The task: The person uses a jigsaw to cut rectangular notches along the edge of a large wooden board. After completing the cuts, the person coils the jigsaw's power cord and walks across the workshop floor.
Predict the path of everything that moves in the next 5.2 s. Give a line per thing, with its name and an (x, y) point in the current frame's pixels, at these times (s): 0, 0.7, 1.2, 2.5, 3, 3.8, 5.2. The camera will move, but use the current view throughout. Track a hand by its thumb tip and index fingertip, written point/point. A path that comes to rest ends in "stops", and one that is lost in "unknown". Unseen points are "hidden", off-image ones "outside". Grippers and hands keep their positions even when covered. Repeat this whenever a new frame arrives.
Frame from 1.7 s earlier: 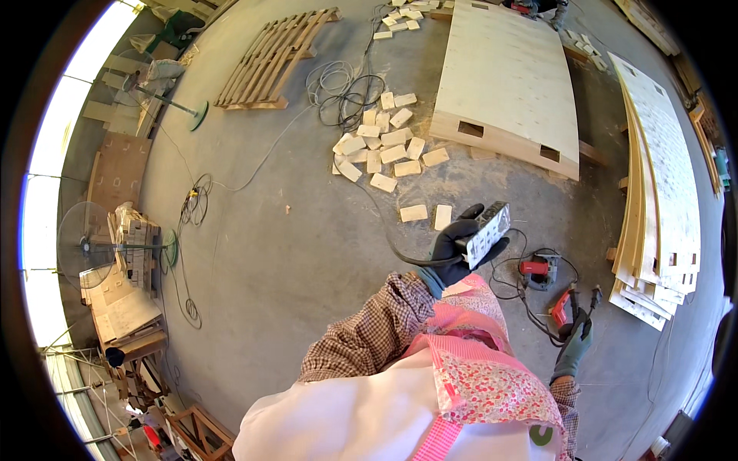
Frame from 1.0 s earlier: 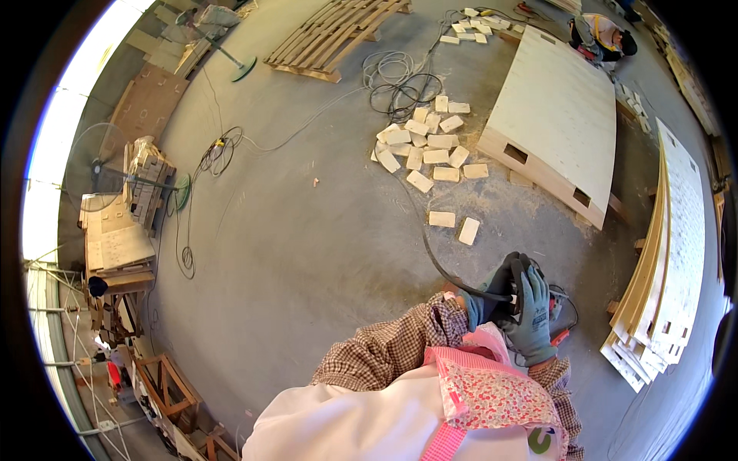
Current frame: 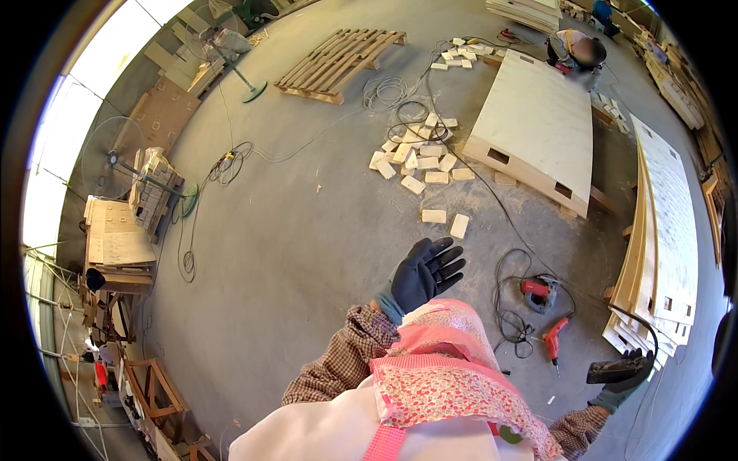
black extension cord with power strip: (618, 369) (359, 212) (196, 246) (251, 118) (210, 104) (243, 95) (245, 87)
left hand: (425, 240)/(453, 244) (360, 224)/(368, 231) (107, 243)/(117, 248) (241, 101)/(247, 114) (188, 125)/(190, 126) (241, 89)/(247, 88) (231, 64)/(234, 65)
right hand: (648, 363)/(650, 350) (414, 228)/(432, 183) (435, 184)/(438, 184) (269, 97)/(273, 97) (486, 48)/(499, 54) (294, 119)/(299, 115) (407, 95)/(415, 98)

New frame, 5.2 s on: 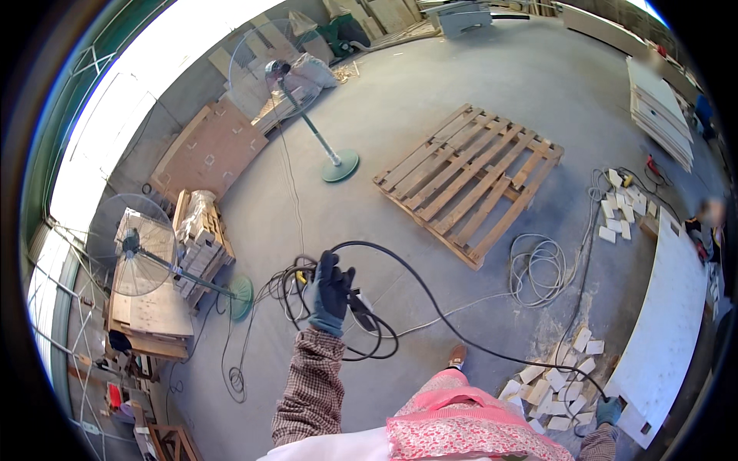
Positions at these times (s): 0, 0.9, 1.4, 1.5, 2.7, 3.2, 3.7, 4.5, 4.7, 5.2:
black extension cord with power strip: (360, 313) (494, 286) (410, 236) (406, 228) (524, 271) (510, 178) (497, 134) (561, 108) (596, 72) (576, 73)
left hand: (327, 259)/(333, 263) (477, 297)/(479, 289) (313, 214)/(320, 219) (318, 207)/(327, 212) (519, 280)/(522, 274) (470, 154)/(472, 139) (491, 116)/(486, 116) (537, 80)/(536, 81) (550, 70)/(556, 70) (583, 72)/(581, 81)
right hand: (600, 397)/(604, 401) (550, 293)/(556, 290) (681, 388)/(680, 395) (683, 372)/(682, 371) (565, 300)/(571, 297) (610, 260)/(615, 260) (621, 261)/(623, 258) unknown

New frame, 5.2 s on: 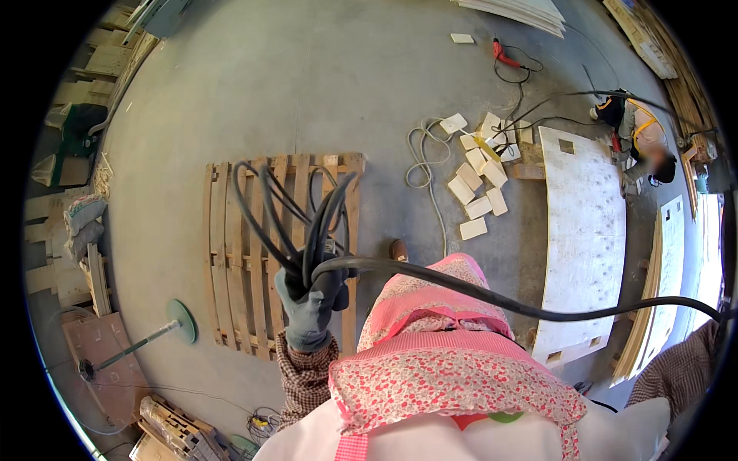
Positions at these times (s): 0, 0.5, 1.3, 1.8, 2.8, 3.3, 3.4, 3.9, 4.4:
black extension cord with power strip: (302, 236) (355, 135) (314, 16) outside outside outside outside outside outside
left hand: (324, 290)/(330, 253) (307, 115)/(325, 137) (239, 2)/(249, 6) outside outside outside outside outside outside
right hand: (702, 205)/(707, 197) (620, 146)/(619, 151) (583, 175)/(583, 186) (475, 55)/(489, 66) (513, 135)/(520, 139) (500, 73)/(507, 85) (477, 77)/(486, 86) (479, 17)/(478, 8) (486, 27)/(499, 16)

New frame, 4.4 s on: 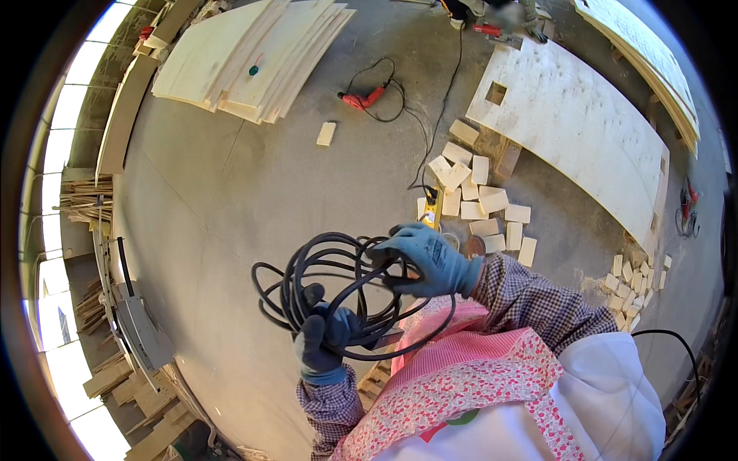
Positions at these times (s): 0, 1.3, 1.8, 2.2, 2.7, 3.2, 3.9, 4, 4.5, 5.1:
black extension cord with power strip: (340, 294) (314, 326) (322, 315) (322, 312) (331, 284) (394, 221) (462, 239) (494, 259) (613, 339) (674, 355)
yellow power strip: (432, 210) (448, 192) (471, 207) (471, 207) (471, 207) (471, 207) (471, 207) (471, 207) hidden hidden
left hand: (312, 323)/(317, 287) (296, 343)/(298, 334) (282, 367)/(290, 372) (295, 349)/(302, 343) (244, 316)/(263, 300) (306, 266)/(318, 301) (440, 242)/(441, 254) (473, 251)/(480, 263) (616, 279)/(631, 265) (650, 381)/(649, 376)
right hand: (396, 281)/(379, 250) (444, 220)/(440, 230) (456, 197)/(448, 201) (552, 177)/(549, 171) (515, 199)/(508, 198) (493, 228)/(493, 214) (465, 310)/(494, 250) (483, 306)/(510, 268) (583, 381)/(600, 377) (610, 392)/(622, 389)

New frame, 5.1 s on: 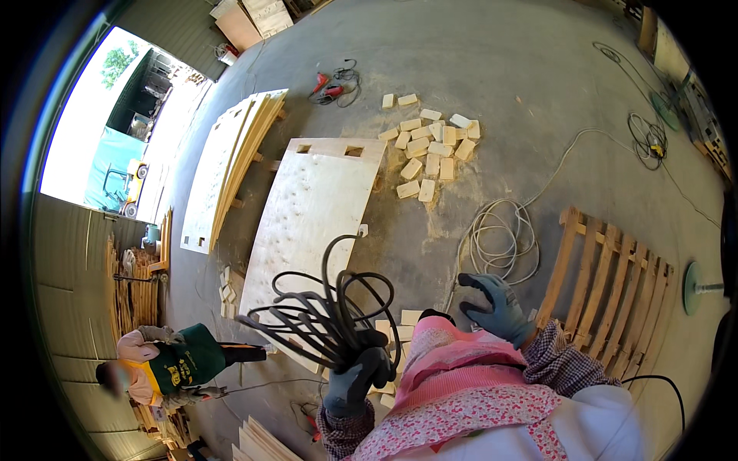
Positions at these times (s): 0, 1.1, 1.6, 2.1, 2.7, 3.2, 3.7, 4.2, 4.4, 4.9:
black extension cord with power strip: (329, 317) (376, 57) (451, 15) outside outside outside outside outside outside outside
left hand: (370, 355)/(378, 337) (366, 49)/(383, 48) (419, 15)/(428, 12) outside outside outside outside outside outside outside
right hand: (466, 312)/(466, 279) (471, 72)/(470, 56) (497, 30)/(496, 19) (530, 16)/(528, 12) outside outside outside outside outside outside

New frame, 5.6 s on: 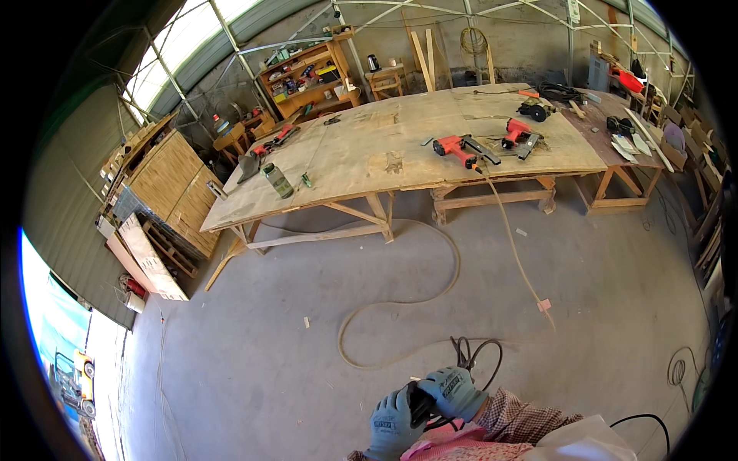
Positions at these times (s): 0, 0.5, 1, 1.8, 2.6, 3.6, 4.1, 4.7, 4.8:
black extension cord with power strip: (444, 386) (385, 299) (337, 252) (298, 212) (226, 247) (171, 263) (161, 260) (165, 232) (166, 228)
left hand: (431, 412)/(414, 385) (373, 318)/(369, 309) (330, 256)/(334, 257) (291, 215)/(291, 219) (210, 255)/(210, 258) (155, 270)/(158, 270) (145, 264)/(146, 264) (151, 236)/(152, 237) (153, 233)/(154, 233)
right hand: (425, 405)/(422, 388) (374, 309)/(362, 278) (348, 252)/(339, 235) (355, 210)/(356, 198) (274, 231)/(278, 232) (218, 234)/(219, 235) (211, 234)/(214, 234) (225, 244)/(230, 240) (224, 244)/(230, 242)

